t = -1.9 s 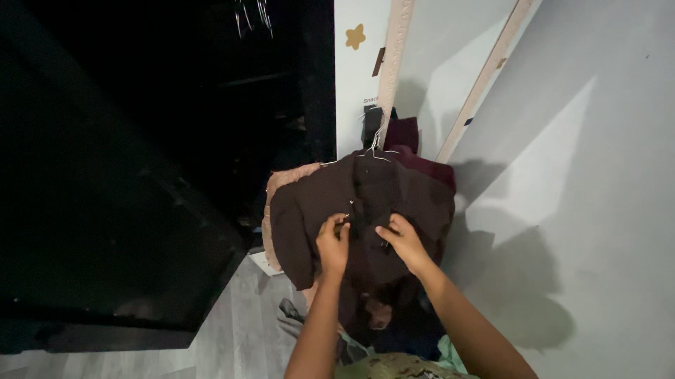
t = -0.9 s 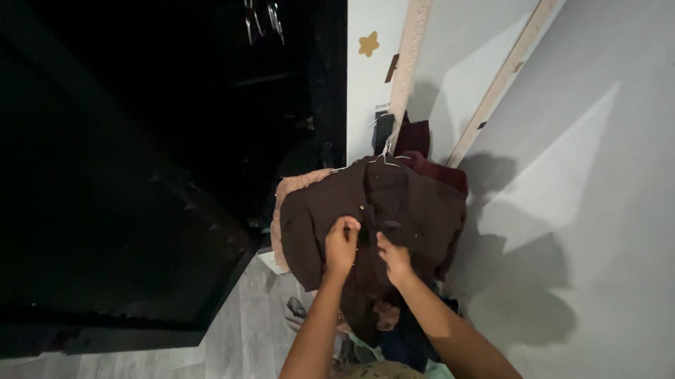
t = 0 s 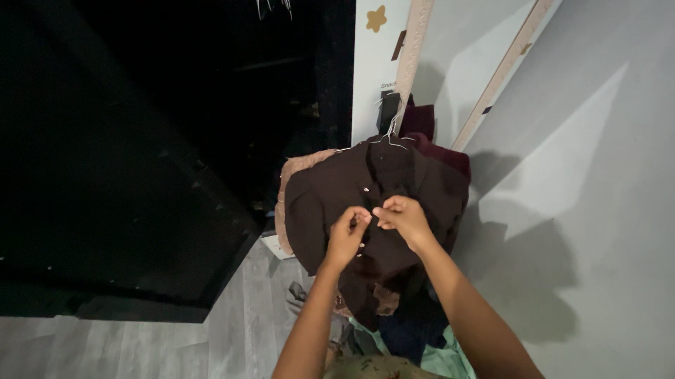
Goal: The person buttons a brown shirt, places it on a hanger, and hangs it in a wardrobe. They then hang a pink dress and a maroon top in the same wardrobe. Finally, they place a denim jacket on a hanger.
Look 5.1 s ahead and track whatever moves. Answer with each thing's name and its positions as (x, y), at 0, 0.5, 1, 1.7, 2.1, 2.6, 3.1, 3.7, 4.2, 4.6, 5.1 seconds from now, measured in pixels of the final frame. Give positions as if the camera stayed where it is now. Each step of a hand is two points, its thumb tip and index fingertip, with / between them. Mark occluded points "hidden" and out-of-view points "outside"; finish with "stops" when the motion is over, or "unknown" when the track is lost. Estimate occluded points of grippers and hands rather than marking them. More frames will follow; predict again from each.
right hand: (377, 210)/(381, 212) (375, 220)/(370, 213) (371, 227)/(373, 222) (370, 224)/(372, 216) (374, 221)/(375, 215) (377, 218)/(377, 215) (375, 214)/(376, 214) (376, 215)/(379, 213) (378, 215)/(381, 214) (375, 223)/(377, 212) (380, 217)/(380, 215)

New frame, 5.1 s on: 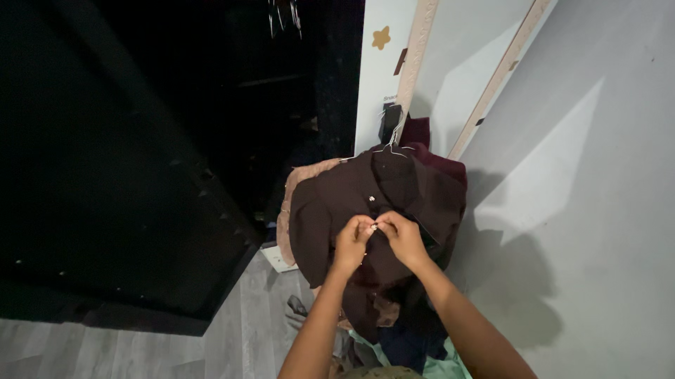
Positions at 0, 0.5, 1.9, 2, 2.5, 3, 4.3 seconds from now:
left hand: (372, 228)/(372, 223) (369, 229)/(368, 226) (375, 200)/(375, 200) (376, 201)/(376, 199) (378, 204)/(378, 201) (378, 203)/(377, 201) (373, 206)/(372, 199)
right hand: (379, 224)/(378, 221) (381, 221)/(385, 204) (394, 203)/(396, 201) (392, 204)/(392, 201) (389, 204)/(389, 200) (386, 204)/(385, 200) (382, 204)/(383, 199)

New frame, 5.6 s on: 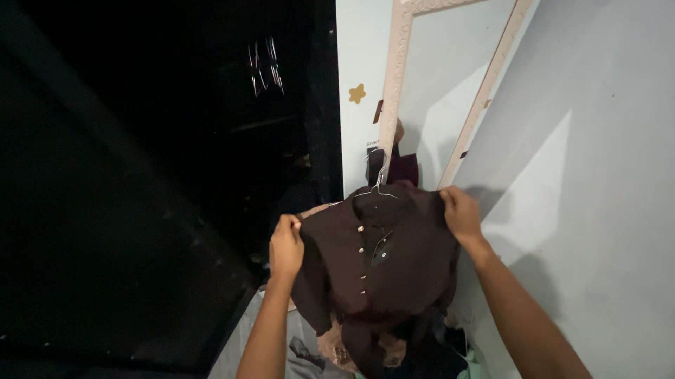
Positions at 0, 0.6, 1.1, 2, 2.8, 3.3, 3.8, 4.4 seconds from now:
brown button-up shirt: (377, 263) (377, 260) (373, 261) (375, 260) (386, 266) (371, 267) (357, 257) (358, 264)
wire hanger: (378, 187) (378, 187) (380, 183) (390, 176) (412, 172) (377, 178) (330, 178) (326, 175)
left hand: (296, 223)/(294, 222) (299, 221)/(299, 219) (302, 227)/(299, 221) (297, 221)/(296, 217) (279, 223)/(276, 216) (353, 188)/(353, 183) (306, 190)/(305, 185) (299, 188)/(302, 184)
right hand: (443, 193)/(443, 192) (409, 190)/(412, 186) (388, 188)/(390, 186) (399, 182)/(400, 179) (427, 177)/(421, 173) (394, 182)/(390, 175) (412, 196)/(428, 170) (477, 202)/(475, 203)

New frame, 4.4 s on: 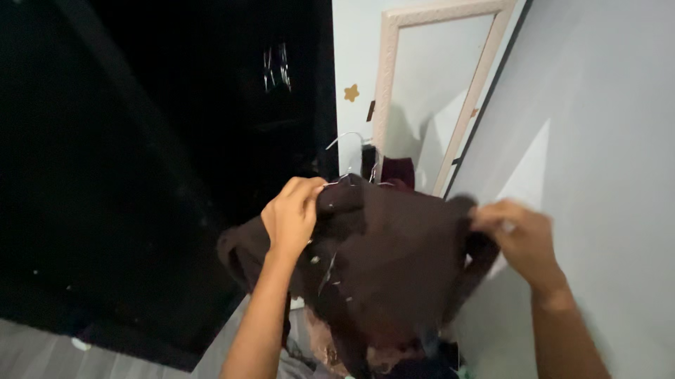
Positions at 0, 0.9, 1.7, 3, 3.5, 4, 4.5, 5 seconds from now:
brown button-up shirt: (364, 263) (364, 272) (381, 274) (391, 281) (387, 271) (385, 272) (382, 268) (379, 280)
wire hanger: (349, 173) (358, 192) (417, 179) (420, 188) (419, 177) (419, 181) (400, 188) (391, 208)
left hand: (318, 186)/(322, 182) (318, 198)/(324, 193) (319, 189)/(319, 172) (349, 204)/(345, 201) (379, 254)/(384, 241) (379, 246)/(368, 238) (364, 244)/(364, 242) (378, 216)/(373, 200)
right hand: (480, 218)/(477, 219) (492, 200)/(488, 195) (441, 137)/(427, 162) (438, 137)/(461, 168) (433, 123)/(459, 154) (434, 129)/(459, 157) (405, 141)/(432, 167) (392, 177)/(412, 195)

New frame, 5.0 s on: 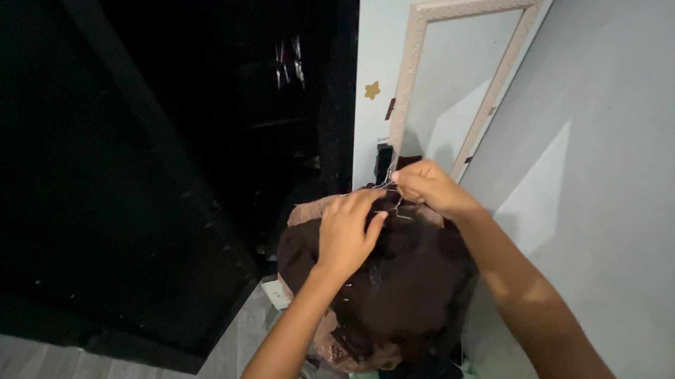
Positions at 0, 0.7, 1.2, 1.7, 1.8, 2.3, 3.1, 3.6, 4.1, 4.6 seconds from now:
brown button-up shirt: (386, 279) (353, 255) (351, 167) (338, 139) (337, 139) (372, 159) (376, 258) (385, 259) (377, 253) (369, 253)
wire hanger: (398, 206) (354, 163) hidden hidden hidden outside (365, 178) (378, 179) (372, 179) (366, 175)
left hand: (385, 215)/(379, 198) (347, 158)/(349, 157) (269, 216)/(258, 218) (319, 261)/(314, 247) (303, 253)/(317, 244) (330, 245)/(340, 245) (305, 217)/(293, 203) (330, 206)/(328, 201) (345, 224)/(332, 204) (394, 205)/(377, 194)
right hand: (398, 174)/(419, 193) (407, 193)/(404, 173) (446, 54)/(442, 38) (435, 2)/outside (439, 8)/outside (460, 44)/(461, 34) (412, 198)/(410, 191) (420, 200)/(420, 193) (407, 209)/(411, 202) (401, 212)/(403, 206)

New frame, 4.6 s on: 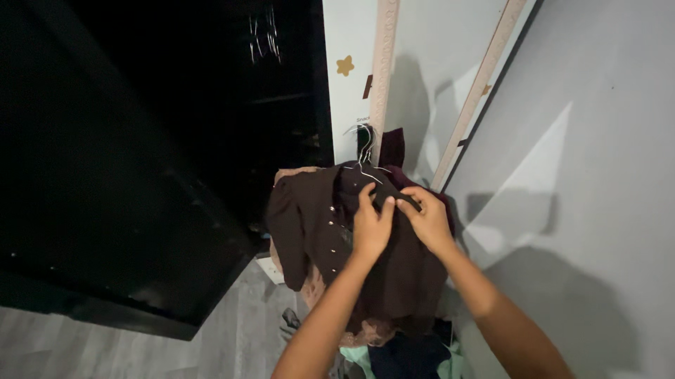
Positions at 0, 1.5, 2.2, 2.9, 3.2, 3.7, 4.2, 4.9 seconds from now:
brown button-up shirt: (364, 247) (233, 250) (261, 263) (272, 270) (270, 267) (283, 271) (273, 291) (261, 247)
wire hanger: (361, 165) (168, 147) (193, 170) (220, 191) (222, 189) (220, 183) (238, 182) (200, 167)
left hand: (390, 198)/(373, 185) (155, 187)/(164, 180) (195, 200)/(207, 192) (220, 217)/(231, 210) (225, 217)/(231, 209) (222, 209)/(227, 202) (230, 205)/(233, 202) (183, 191)/(185, 187)
right hand: (399, 204)/(401, 197) (267, 311)/(262, 314) (302, 302)/(287, 298) (282, 265)/(268, 264) (280, 267)/(267, 261) (298, 321)/(286, 311) (375, 312)/(376, 321) (326, 267)/(344, 261)

